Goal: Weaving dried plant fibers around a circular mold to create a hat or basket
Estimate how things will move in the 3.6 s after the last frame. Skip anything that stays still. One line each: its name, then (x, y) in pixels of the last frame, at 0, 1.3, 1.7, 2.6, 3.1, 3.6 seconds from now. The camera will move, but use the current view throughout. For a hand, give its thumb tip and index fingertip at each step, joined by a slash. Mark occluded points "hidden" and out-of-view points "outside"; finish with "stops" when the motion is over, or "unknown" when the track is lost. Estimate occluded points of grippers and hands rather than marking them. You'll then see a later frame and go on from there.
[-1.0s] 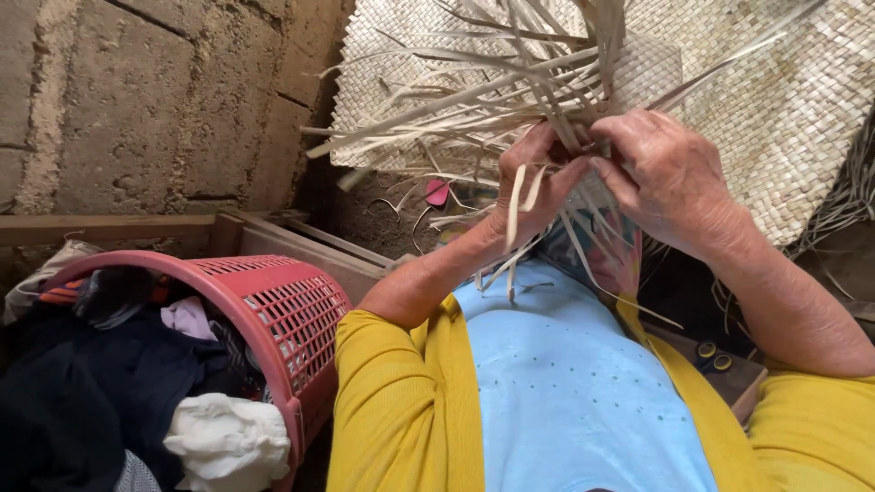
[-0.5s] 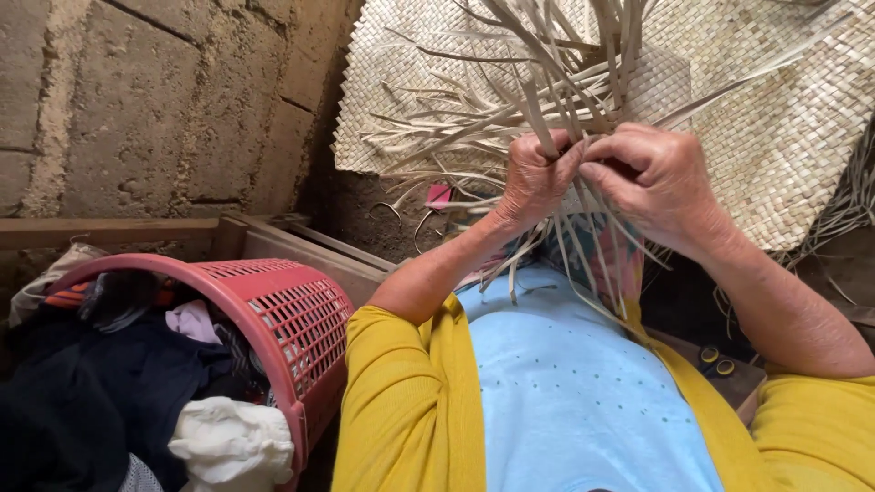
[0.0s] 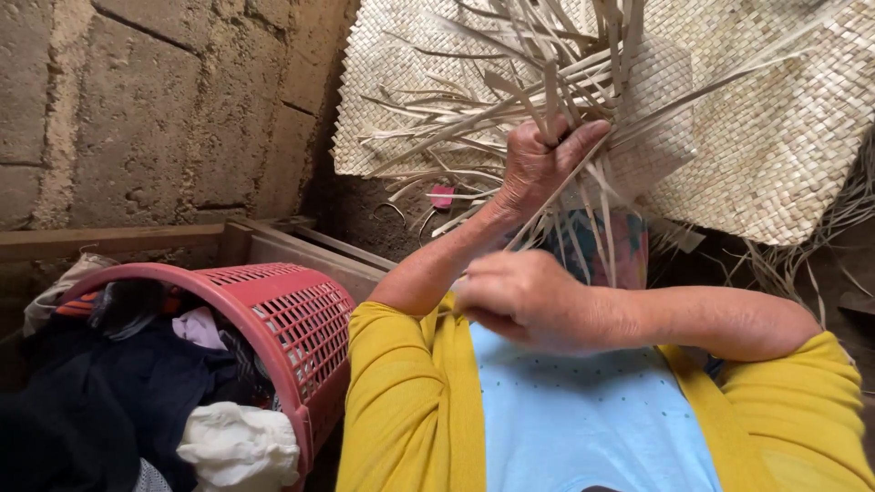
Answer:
partly woven straw piece with loose fiber strands: (615, 112) (596, 125) (682, 104) (636, 124) (651, 110) (652, 119)
left hand: (600, 127)/(571, 159) (559, 179)/(558, 181) (627, 136)/(625, 139) (590, 180)/(581, 182) (584, 151)/(594, 147) (597, 163)/(607, 158)
right hand: (459, 306)/(452, 305) (589, 165)/(631, 112) (679, 147)/(729, 102) (665, 161)/(682, 140) (688, 155)/(702, 133) (732, 160)/(744, 140)

